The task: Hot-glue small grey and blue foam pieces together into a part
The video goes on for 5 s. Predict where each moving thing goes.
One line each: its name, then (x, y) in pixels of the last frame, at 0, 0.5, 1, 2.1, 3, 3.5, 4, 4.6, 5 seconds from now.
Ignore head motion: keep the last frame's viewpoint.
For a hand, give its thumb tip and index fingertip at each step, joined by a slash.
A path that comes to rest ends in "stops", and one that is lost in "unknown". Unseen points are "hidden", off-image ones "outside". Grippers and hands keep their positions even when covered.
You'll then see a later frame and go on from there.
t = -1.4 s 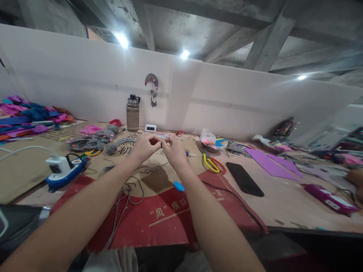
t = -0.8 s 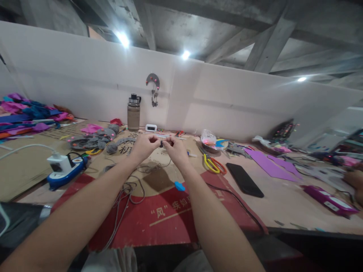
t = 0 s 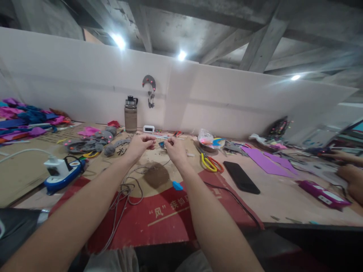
left hand: (156, 141)/(156, 139) (155, 139)/(155, 141) (160, 145)/(162, 144) (159, 140)/(157, 141) (158, 140)/(157, 141) (159, 139)/(158, 139) (160, 140)/(162, 140) (160, 140)/(160, 139) (160, 139)/(159, 137)
right hand: (167, 142)/(166, 146) (166, 142)/(164, 145) (164, 142)/(163, 144) (162, 142)/(162, 144) (161, 145)/(158, 147) (162, 142)/(159, 140) stops

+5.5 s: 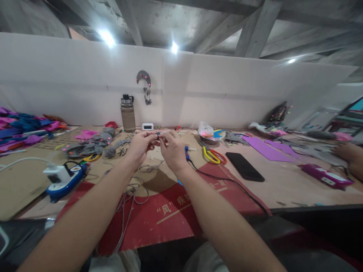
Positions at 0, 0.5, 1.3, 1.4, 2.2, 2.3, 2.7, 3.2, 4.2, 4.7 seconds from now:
small grey and blue foam piece with string: (158, 135) (159, 136) (156, 137) (155, 136) (146, 128) (146, 128) stops
blue hot glue gun: (187, 151) (187, 151) (187, 151) (187, 151) (179, 149) (179, 149) (178, 135) (168, 131) stops
left hand: (159, 136)/(158, 134) (159, 135)/(160, 134) (157, 134)/(156, 136) (155, 132)/(155, 133) (144, 127)/(143, 128) (145, 127)/(144, 127) (146, 128)/(145, 129) stops
right hand: (162, 139)/(158, 138) (164, 138)/(159, 137) (161, 139)/(157, 138) (161, 138)/(157, 138) (181, 149)/(184, 150) (181, 155)/(184, 153) (178, 146)/(177, 144) (168, 143)/(168, 134) (168, 144)/(165, 137) (168, 144)/(166, 137)

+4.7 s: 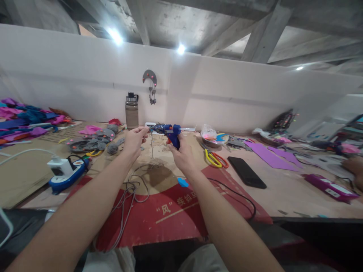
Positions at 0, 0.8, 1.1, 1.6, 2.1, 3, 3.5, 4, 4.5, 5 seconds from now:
small grey and blue foam piece with string: (151, 129) (149, 127) (152, 128) (155, 128) (160, 131) (162, 132) (163, 134) (160, 133) (163, 134) (160, 133)
blue hot glue gun: (171, 132) (179, 136) (176, 150) (188, 152) stops
left hand: (150, 128)/(149, 129) (147, 126)/(146, 127) (150, 126)/(150, 127) (152, 126)/(153, 127) (159, 129)/(159, 130) (160, 130)/(161, 133) (163, 133)/(163, 133) (160, 133)/(159, 134) (159, 131)/(163, 132) (160, 133)/(159, 133)
right hand: (171, 144)/(169, 137) (178, 146)/(179, 142) (182, 147)/(185, 145) (157, 131)/(159, 130) (162, 131)/(163, 136) (163, 132)/(164, 133) (164, 134)/(165, 136) (159, 135)/(160, 135) (166, 133)/(166, 138) (162, 135)/(162, 135)

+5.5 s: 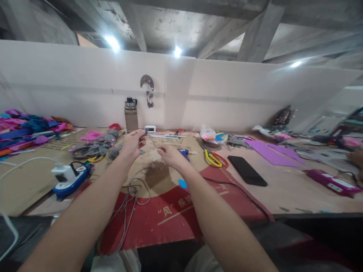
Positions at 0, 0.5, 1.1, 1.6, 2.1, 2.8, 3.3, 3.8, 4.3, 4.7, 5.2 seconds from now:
small grey and blue foam piece with string: (146, 131) (139, 126) (142, 124) (111, 115) (136, 124) (147, 134) (148, 134) (149, 133) (162, 138) (168, 141) (170, 143)
blue hot glue gun: (184, 153) (184, 153) (184, 153) (184, 153) (179, 152) (175, 135) (172, 133) (171, 134) (180, 135) (179, 135) (184, 136)
left hand: (146, 131)/(144, 131) (138, 127)/(137, 127) (140, 122)/(141, 123) (112, 116)/(111, 118) (137, 125)/(136, 125) (148, 133)/(147, 133) (149, 134)/(148, 135) (149, 133)/(147, 135) (162, 139)/(161, 138) (167, 142)/(166, 141) (169, 146)/(170, 142)
right hand: (158, 149)/(157, 153) (182, 143)/(182, 145) (155, 152)/(151, 154) (162, 150)/(157, 162) (181, 159)/(183, 155) (173, 144)/(176, 137) (171, 144)/(171, 140) (169, 145)/(170, 141) (171, 141)/(177, 138) (169, 143)/(176, 139) (173, 142)/(180, 139)

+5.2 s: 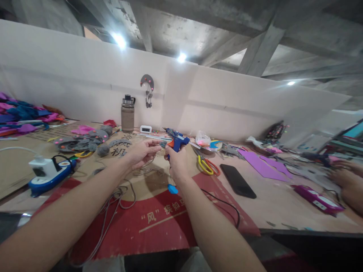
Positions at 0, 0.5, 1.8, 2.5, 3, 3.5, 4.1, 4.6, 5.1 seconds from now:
small grey and blue foam piece with string: (163, 145) (165, 145) (146, 133) (145, 131) (145, 131) (145, 131) (145, 131) (146, 132) (142, 130)
blue hot glue gun: (178, 140) (180, 139) (168, 138) (164, 138) (165, 138) (165, 138) (165, 138) (165, 138) (168, 149)
left hand: (162, 148)/(163, 144) (163, 147)/(165, 141) (146, 132)/(145, 134) (143, 130)/(143, 131) (144, 130)/(144, 132) (144, 130)/(144, 133) (144, 131)/(144, 132) (145, 131)/(145, 133) (141, 129)/(141, 131)
right hand: (167, 145)/(173, 142) (169, 144)/(176, 141) (163, 147)/(166, 140) stops

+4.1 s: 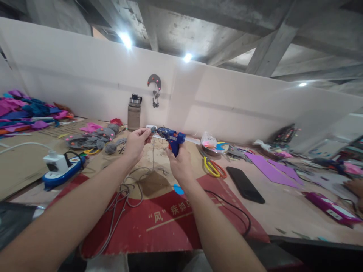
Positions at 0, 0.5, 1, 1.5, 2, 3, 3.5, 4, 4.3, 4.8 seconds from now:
small grey and blue foam piece with string: (153, 130) (153, 131) (150, 129) (159, 133) (163, 137) (170, 141) (169, 141) stops
blue hot glue gun: (174, 138) (174, 138) (175, 149) (176, 156) (186, 158) hidden hidden hidden hidden hidden
left hand: (152, 130)/(152, 131) (153, 130)/(152, 132) (149, 128)/(148, 130) (158, 133)/(157, 135) (161, 136)/(161, 137) (170, 141)/(173, 141) (170, 140)/(171, 143) (169, 142)/(170, 143) (168, 142)/(168, 145) (168, 145)/(167, 148)

